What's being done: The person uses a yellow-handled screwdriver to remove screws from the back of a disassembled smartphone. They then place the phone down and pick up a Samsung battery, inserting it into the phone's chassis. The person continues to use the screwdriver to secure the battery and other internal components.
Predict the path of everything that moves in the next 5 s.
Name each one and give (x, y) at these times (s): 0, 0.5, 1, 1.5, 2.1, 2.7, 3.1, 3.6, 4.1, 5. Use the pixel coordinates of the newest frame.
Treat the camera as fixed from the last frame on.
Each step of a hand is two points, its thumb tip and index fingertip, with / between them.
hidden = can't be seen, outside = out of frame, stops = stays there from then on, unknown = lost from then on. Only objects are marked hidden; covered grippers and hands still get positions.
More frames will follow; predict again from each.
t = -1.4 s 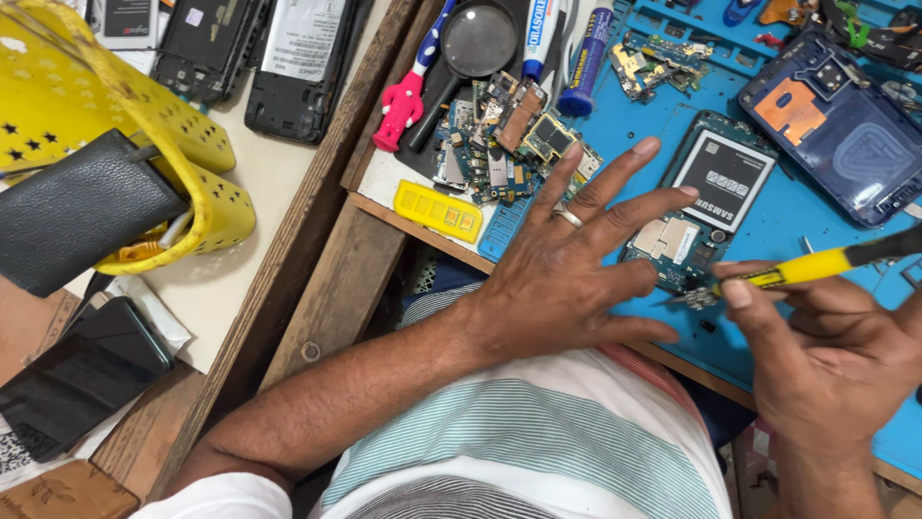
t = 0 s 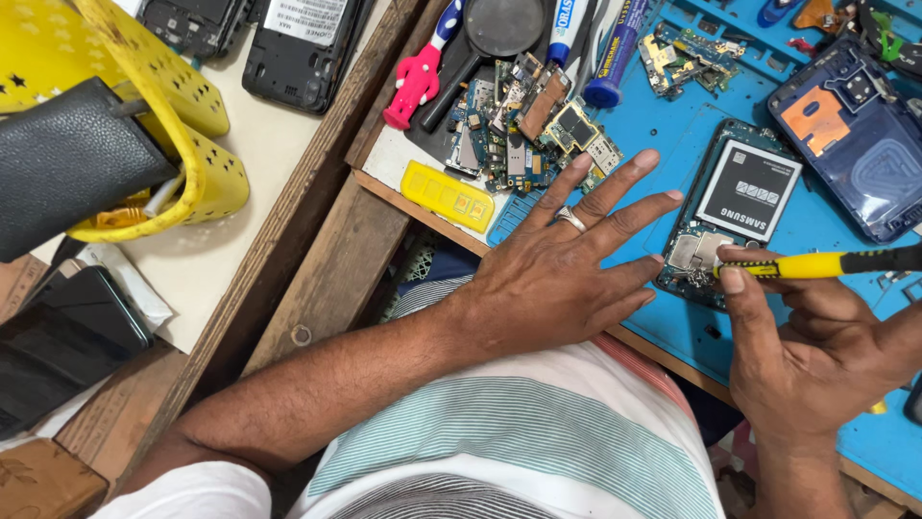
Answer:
yellow and black screwdriver: (810, 265) (810, 267) (808, 268) (779, 266) (772, 261) (814, 255) (814, 255) (777, 271) (776, 265) (780, 257)
right hand: (749, 290)/(903, 276) (745, 288)/(919, 255) (740, 285)/(912, 253) (716, 273)/(865, 231) (710, 279)/(857, 231) (757, 275)/(920, 244) (756, 273)/(909, 238) (716, 278)/(874, 248) (717, 277)/(872, 247) (722, 281)/(882, 239)

